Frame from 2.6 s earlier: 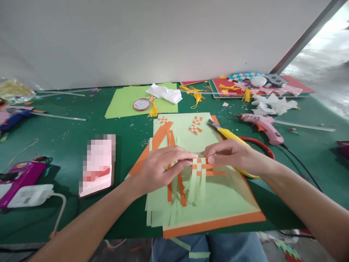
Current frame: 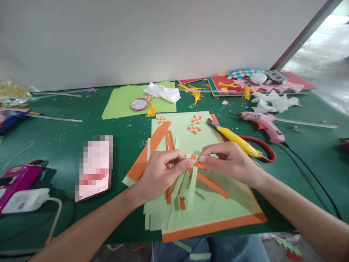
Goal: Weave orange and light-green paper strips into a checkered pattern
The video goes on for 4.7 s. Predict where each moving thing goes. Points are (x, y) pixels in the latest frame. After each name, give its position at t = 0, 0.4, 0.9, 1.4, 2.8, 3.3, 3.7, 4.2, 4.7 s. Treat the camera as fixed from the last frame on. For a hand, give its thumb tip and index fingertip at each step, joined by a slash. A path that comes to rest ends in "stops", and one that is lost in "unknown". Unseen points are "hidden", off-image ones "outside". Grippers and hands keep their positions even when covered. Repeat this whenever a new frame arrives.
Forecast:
woven orange and light-green paper strips: (194, 164) (194, 163) (194, 162) (195, 165) (194, 161) (195, 160) (202, 170) stops
left hand: (193, 160)/(182, 173) (193, 161)/(185, 171) (190, 161)/(189, 163) (187, 162)/(191, 163) (199, 168)/(180, 173) (187, 160)/(189, 157) (192, 174)/(209, 161) (191, 172)/(208, 166) (192, 169)/(204, 162)
right hand: (197, 161)/(202, 170) (197, 160)/(200, 169) (201, 159)/(200, 168) (202, 166)/(201, 171) (201, 161)/(208, 167) (202, 160)/(209, 169) (211, 171)/(219, 177) stops

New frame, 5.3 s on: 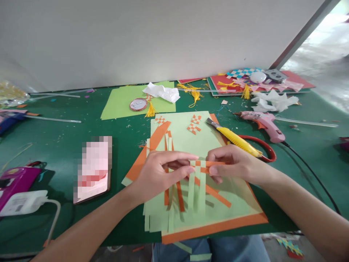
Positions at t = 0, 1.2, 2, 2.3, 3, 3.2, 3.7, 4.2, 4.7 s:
woven orange and light-green paper strips: (200, 169) (193, 163) (197, 171) (197, 177) (196, 183) (196, 183) (196, 182) (198, 171) (189, 158)
left hand: (193, 169)/(198, 160) (191, 163)/(195, 158) (196, 170)/(196, 172) (197, 175)/(197, 173) (200, 187)/(196, 182) (200, 187)/(195, 182) (196, 173)/(195, 176) (194, 169)/(199, 165) (190, 156)/(191, 154)
right hand: (207, 172)/(214, 177) (203, 166)/(196, 159) (198, 170)/(201, 177) (199, 173)/(204, 182) (198, 181)/(199, 189) (198, 182)/(199, 189) (198, 178)/(202, 185) (198, 174)/(200, 172) (208, 158)/(209, 157)

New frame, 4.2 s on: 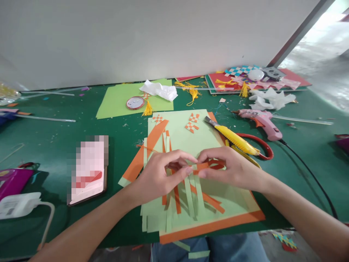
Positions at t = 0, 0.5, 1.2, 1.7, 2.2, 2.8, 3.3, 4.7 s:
woven orange and light-green paper strips: (195, 170) (187, 157) (186, 155) (185, 154) (188, 154) (193, 160) (195, 160) (196, 162)
left hand: (191, 168)/(196, 164) (188, 155)/(188, 153) (184, 152)/(185, 150) (182, 151)/(184, 147) (184, 152)/(185, 147) (192, 161)/(190, 156) (193, 166)/(194, 149) (194, 168)/(196, 170)
right hand: (196, 173)/(198, 171) (206, 157)/(207, 156) (199, 159)/(206, 169) (203, 148)/(206, 155) (195, 153)/(200, 165) (198, 152)/(209, 161) (197, 154)/(208, 164) (194, 159)/(214, 165)

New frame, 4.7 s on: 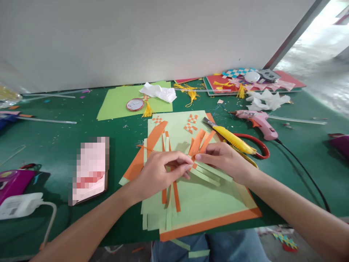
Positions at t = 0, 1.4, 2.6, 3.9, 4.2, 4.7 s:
woven orange and light-green paper strips: (195, 161) (192, 161) (193, 162) (192, 160) (192, 161) (189, 173)
left hand: (192, 167)/(194, 168) (193, 164)/(188, 155) (196, 175)/(188, 159) (187, 159)/(186, 168) (189, 159)/(186, 169) (193, 160)/(187, 172)
right hand: (193, 158)/(212, 163) (192, 162)/(205, 169) (194, 164)/(203, 169) (193, 159)/(203, 167) (191, 163)/(203, 169) (198, 163)/(200, 171)

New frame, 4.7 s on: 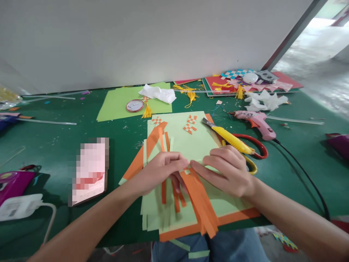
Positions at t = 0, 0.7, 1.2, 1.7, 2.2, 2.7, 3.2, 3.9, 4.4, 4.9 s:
woven orange and light-green paper strips: (188, 173) (190, 161) (189, 162) (192, 163) (192, 162) (190, 158) (189, 159) (190, 158) (190, 161) (188, 169)
left hand: (191, 160)/(186, 172) (189, 156)/(185, 164) (186, 157)/(184, 164) (192, 175)/(189, 157) (191, 165)/(185, 161) (189, 157)/(185, 166) (190, 162)/(184, 171) (185, 157)/(184, 165) (175, 156)/(170, 160) (184, 174)/(183, 171)
right hand: (197, 163)/(199, 171) (191, 160)/(196, 166) (190, 162)/(196, 166) (193, 163)/(199, 167) (192, 162)/(200, 166) (189, 165)/(203, 174) (191, 167)/(203, 174) (192, 163)/(201, 169) (190, 161)/(197, 171) (208, 162)/(211, 165)

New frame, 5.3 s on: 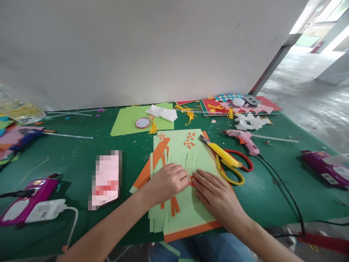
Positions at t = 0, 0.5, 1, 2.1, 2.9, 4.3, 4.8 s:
woven orange and light-green paper strips: (190, 179) (193, 182) (196, 184) (197, 189) (200, 185) (195, 184) (194, 184)
pink hot glue gun: (244, 138) (244, 138) (244, 138) (244, 138) (244, 137) (226, 147) (213, 162)
left hand: (188, 181)/(186, 184) (190, 185)/(188, 185) (195, 191)/(192, 187) (195, 194)/(195, 189) (205, 196)/(197, 184) (192, 183)/(191, 183) (192, 183)/(191, 182)
right hand: (198, 189)/(191, 181) (201, 192)/(193, 181) (204, 188)/(199, 185) (204, 196)/(200, 192) (238, 143)/(251, 148) (232, 161)/(238, 152) (219, 174)/(222, 167)

